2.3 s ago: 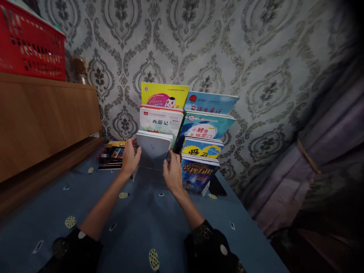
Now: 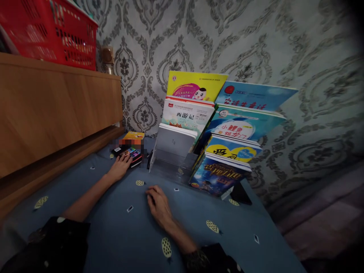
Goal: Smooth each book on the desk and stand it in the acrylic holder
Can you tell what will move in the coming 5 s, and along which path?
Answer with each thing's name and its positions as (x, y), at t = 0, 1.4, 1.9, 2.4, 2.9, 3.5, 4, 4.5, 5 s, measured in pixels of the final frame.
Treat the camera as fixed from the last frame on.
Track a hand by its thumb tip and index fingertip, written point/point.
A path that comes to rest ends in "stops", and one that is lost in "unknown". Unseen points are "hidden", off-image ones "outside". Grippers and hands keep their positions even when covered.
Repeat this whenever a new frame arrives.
black book with red edge and colorful pictures: (127, 155) (147, 217) (149, 215) (158, 224) (159, 224) stops
left hand: (124, 165)/(133, 158) (134, 217)/(143, 203) (143, 194)/(145, 188) (150, 199)/(153, 192) (151, 200)/(156, 192) (156, 198)/(160, 191) (161, 196)/(162, 192) (164, 197)/(166, 192) (165, 199)/(169, 195)
right hand: (149, 196)/(143, 195) (163, 225)/(158, 216) (159, 204)/(158, 193) (168, 206)/(166, 195) stops

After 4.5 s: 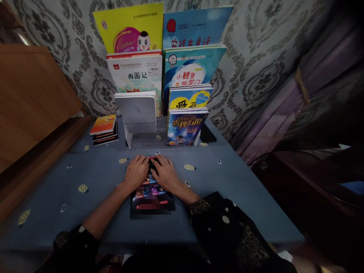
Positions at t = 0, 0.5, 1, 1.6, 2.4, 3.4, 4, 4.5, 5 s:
left hand: (148, 163)/(150, 159) (149, 164)/(152, 159) (149, 165)/(154, 160) (150, 165)/(157, 160) (153, 165)/(161, 160) (155, 165)/(165, 159) (142, 164)/(143, 161) (135, 170)/(133, 170) (134, 170)/(134, 167)
right hand: (152, 169)/(150, 160) (153, 168)/(151, 160) (154, 167)/(152, 160) (156, 166)/(154, 161) (160, 163)/(157, 164) (165, 156)/(161, 154) (160, 164)/(158, 164) (155, 171)/(153, 170) (151, 174)/(148, 167)

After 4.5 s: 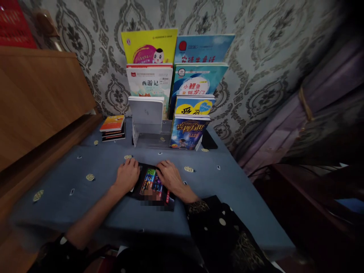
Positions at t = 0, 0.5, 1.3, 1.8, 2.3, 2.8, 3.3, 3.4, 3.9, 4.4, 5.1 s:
left hand: (139, 166)/(137, 166) (138, 166)/(138, 164) (142, 167)/(144, 162) (144, 168)/(146, 163) (145, 167)/(148, 162) (149, 168)/(152, 162) (150, 169)/(155, 163) (151, 168)/(155, 163) (152, 169)/(157, 164) stops

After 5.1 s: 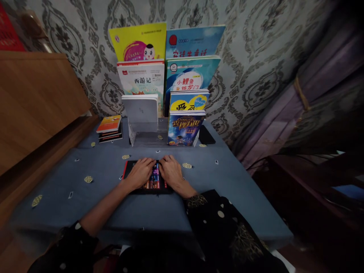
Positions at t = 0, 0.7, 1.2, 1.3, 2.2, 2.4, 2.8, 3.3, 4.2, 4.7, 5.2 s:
black book with red edge and colorful pictures: (147, 176) (148, 176) (148, 176) (148, 176) (148, 176) (148, 176) (148, 176) (144, 180) (146, 184) stops
left hand: (152, 167)/(157, 163) (153, 167)/(161, 162) (153, 168)/(162, 163) (154, 168)/(162, 162) (157, 167)/(167, 163) (158, 167)/(168, 163) (160, 166)/(170, 163) (154, 161)/(156, 159) (140, 159)/(137, 161) (141, 161)/(142, 161) (143, 162)/(146, 159)
right hand: (160, 163)/(159, 165) (161, 162)/(160, 165) (164, 164)/(163, 164) (164, 163)/(162, 164) (167, 161)/(163, 160) (170, 159)/(166, 154) (172, 159)/(168, 151) (173, 157)/(167, 154) (167, 160)/(163, 157) (162, 164)/(158, 164) (160, 167)/(157, 163)

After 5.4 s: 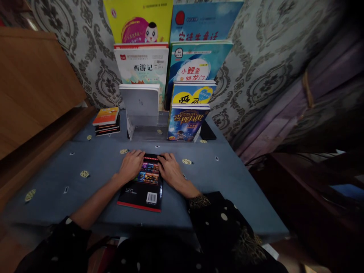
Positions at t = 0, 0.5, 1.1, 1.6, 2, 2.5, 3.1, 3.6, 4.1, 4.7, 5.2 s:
black book with red edge and colorful pictures: (144, 180) (144, 179) (144, 180) (144, 180) (144, 180) (145, 180) (145, 181) (154, 171) (155, 171) (156, 171) (159, 171)
left hand: (143, 157)/(146, 154) (146, 158)/(150, 154) (146, 160)/(154, 155) (148, 161)/(157, 156) (149, 161)/(157, 156) (148, 159)/(153, 153) (149, 160)/(157, 153) (139, 157)/(138, 159) (142, 163)/(141, 157) (148, 163)/(147, 156) (156, 164)/(155, 156)
right hand: (159, 162)/(155, 158) (159, 162)/(156, 159) (159, 162)/(156, 158) (159, 162)/(157, 159) (160, 160)/(158, 160) (159, 159)/(153, 157) (161, 158)/(156, 151) (163, 157)/(159, 155) (164, 158)/(164, 159) (164, 158)/(162, 158) (174, 147)/(170, 145)

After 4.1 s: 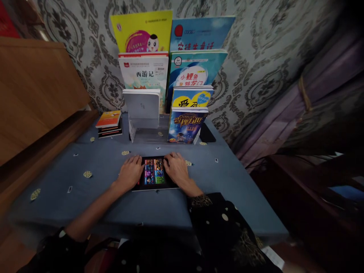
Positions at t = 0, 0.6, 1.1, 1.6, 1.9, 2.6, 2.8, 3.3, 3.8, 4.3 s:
black book with red edge and colorful pictures: (156, 172) (157, 172) (159, 172) (159, 172) (158, 172) (158, 173) (157, 173) (148, 165) (148, 171) (152, 172)
left hand: (143, 164)/(142, 159) (149, 164)/(148, 157) (156, 165)/(156, 158) (169, 164)/(169, 157) (176, 164)/(177, 157) (180, 184)/(186, 174) (179, 197)/(188, 189) (165, 176)/(162, 161) (142, 165)/(140, 162) (150, 166)/(149, 155)
right hand: (165, 159)/(164, 160) (165, 159)/(163, 159) (174, 148)/(170, 147) (180, 144)/(175, 144) (180, 144)/(175, 144) (179, 143)/(174, 145) (179, 143)/(174, 145) (175, 146)/(171, 148) (170, 154)/(168, 156) (168, 155)/(166, 156)

